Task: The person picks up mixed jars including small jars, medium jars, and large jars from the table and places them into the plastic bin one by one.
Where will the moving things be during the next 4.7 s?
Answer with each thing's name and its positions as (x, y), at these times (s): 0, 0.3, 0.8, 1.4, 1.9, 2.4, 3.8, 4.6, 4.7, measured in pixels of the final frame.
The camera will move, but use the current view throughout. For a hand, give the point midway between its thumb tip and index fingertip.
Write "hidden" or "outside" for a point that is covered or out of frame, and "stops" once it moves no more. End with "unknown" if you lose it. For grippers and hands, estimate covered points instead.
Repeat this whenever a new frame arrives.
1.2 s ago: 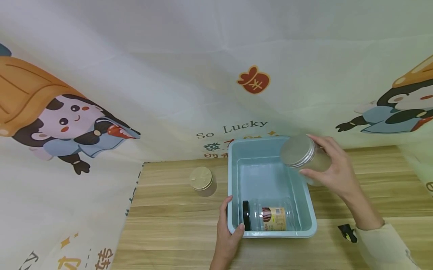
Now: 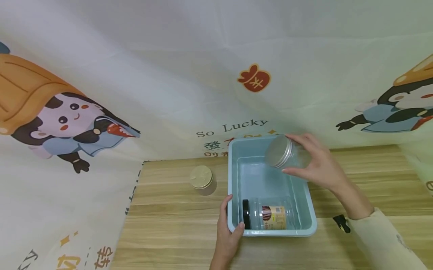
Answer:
clear jar with silver lid: (287, 155) (281, 153) (279, 156) (271, 161) (268, 163) (269, 165) (269, 169) stops
right hand: (275, 152) (269, 151) (266, 154) (257, 158) (253, 161) (252, 162) (250, 165) stops

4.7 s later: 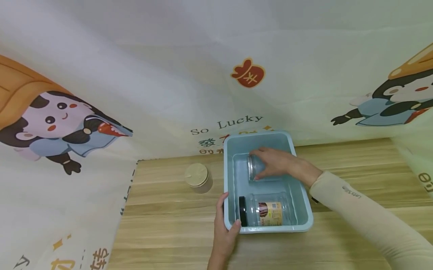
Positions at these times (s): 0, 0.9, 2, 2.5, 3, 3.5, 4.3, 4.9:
left hand: (228, 199) (228, 200) (220, 199) (211, 196) (204, 193) (197, 192) (191, 189) (191, 187)
right hand: (244, 164) (242, 163) (245, 165) (246, 165) (252, 162) (255, 160) (263, 157) (271, 157)

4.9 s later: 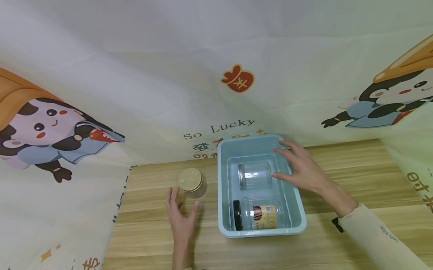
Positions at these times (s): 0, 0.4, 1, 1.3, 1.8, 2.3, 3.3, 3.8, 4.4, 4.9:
left hand: (186, 191) (185, 188) (184, 184) (185, 181) (185, 180) (185, 179) (187, 177) stops
right hand: (264, 160) (267, 160) (273, 162) (275, 164) (276, 167) (277, 171) stops

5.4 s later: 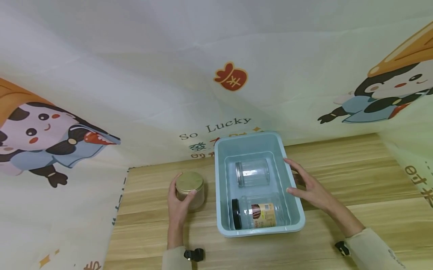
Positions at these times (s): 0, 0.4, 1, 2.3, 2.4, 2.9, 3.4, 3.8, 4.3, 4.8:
clear jar with gold lid: (190, 190) (191, 190) (192, 187) (193, 182) (193, 182) (194, 181) (198, 180) (202, 177) (206, 175) (214, 172)
left hand: (185, 178) (187, 178) (189, 176) (189, 172) (189, 172) (192, 173) (196, 173) (201, 171) (205, 170) (213, 169)

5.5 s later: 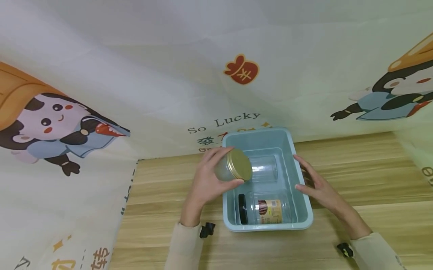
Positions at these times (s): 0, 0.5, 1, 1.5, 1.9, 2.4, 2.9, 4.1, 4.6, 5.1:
clear jar with gold lid: (233, 167) (239, 163) (248, 163) (252, 165) (254, 166) (259, 169) (262, 171) (259, 178) stops
left hand: (232, 163) (238, 159) (246, 159) (252, 163) (255, 164) (260, 167) (263, 168) (256, 171) (249, 168) (239, 161)

